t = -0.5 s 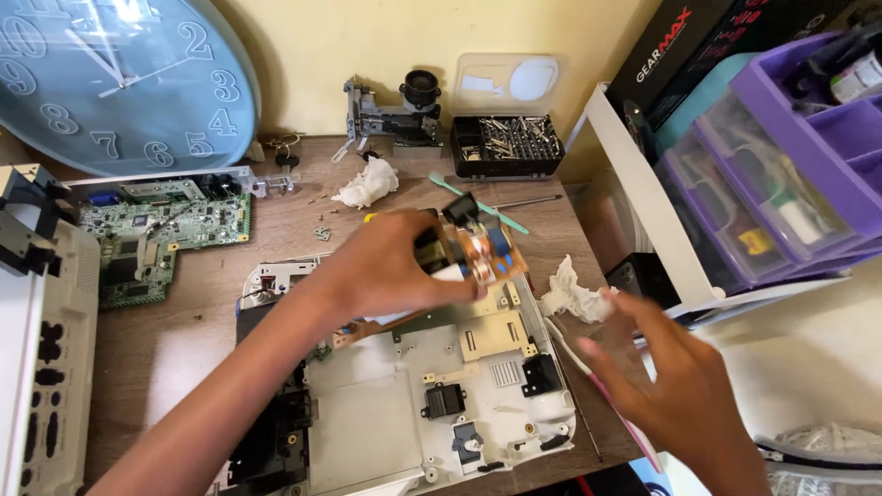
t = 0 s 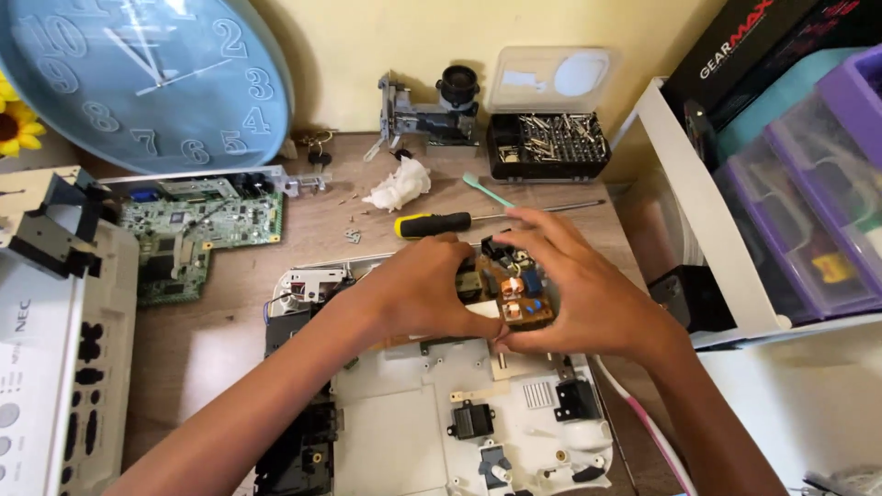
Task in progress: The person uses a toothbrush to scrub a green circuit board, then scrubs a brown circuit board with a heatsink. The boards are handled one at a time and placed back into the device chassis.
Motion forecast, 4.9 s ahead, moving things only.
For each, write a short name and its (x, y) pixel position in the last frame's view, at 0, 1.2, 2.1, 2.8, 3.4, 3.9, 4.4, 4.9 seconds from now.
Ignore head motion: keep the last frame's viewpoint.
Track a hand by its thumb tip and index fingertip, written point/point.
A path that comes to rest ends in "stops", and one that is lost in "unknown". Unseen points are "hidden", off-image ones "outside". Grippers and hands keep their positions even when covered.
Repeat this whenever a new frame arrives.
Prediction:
brown circuit board with heatsink: (471, 296) (444, 296) (437, 296) (437, 301) stops
left hand: (501, 335)/(472, 287) (398, 370)/(391, 262) (371, 347)/(368, 274) (370, 328)/(366, 284) (373, 334)/(369, 285) (371, 332)/(377, 270) stops
right hand: (500, 351)/(492, 242) (504, 354)/(481, 272) (492, 338)/(477, 237) (494, 335)/(479, 242) (526, 258)/(518, 215) (507, 249)/(501, 237) stops

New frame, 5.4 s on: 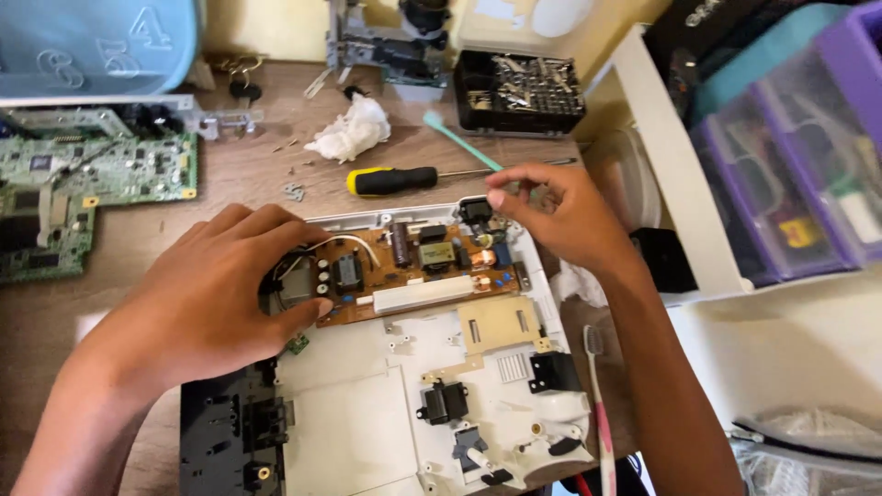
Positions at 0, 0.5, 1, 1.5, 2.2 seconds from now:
pink and white toothbrush: (601, 405) (601, 405) (613, 412) (608, 369) (608, 369)
thin long screwdriver with red handle: hidden hidden (579, 395) (573, 331) (579, 316)
left hand: (325, 307)/(325, 238) (321, 308)/(326, 240) (324, 312)/(329, 242) (240, 193)/(242, 148) (266, 176)/(289, 183)
right hand: (490, 197)/(486, 194) (602, 380)/(629, 399) (587, 340)/(584, 332) (543, 249)/(541, 238) (564, 217)/(556, 218)

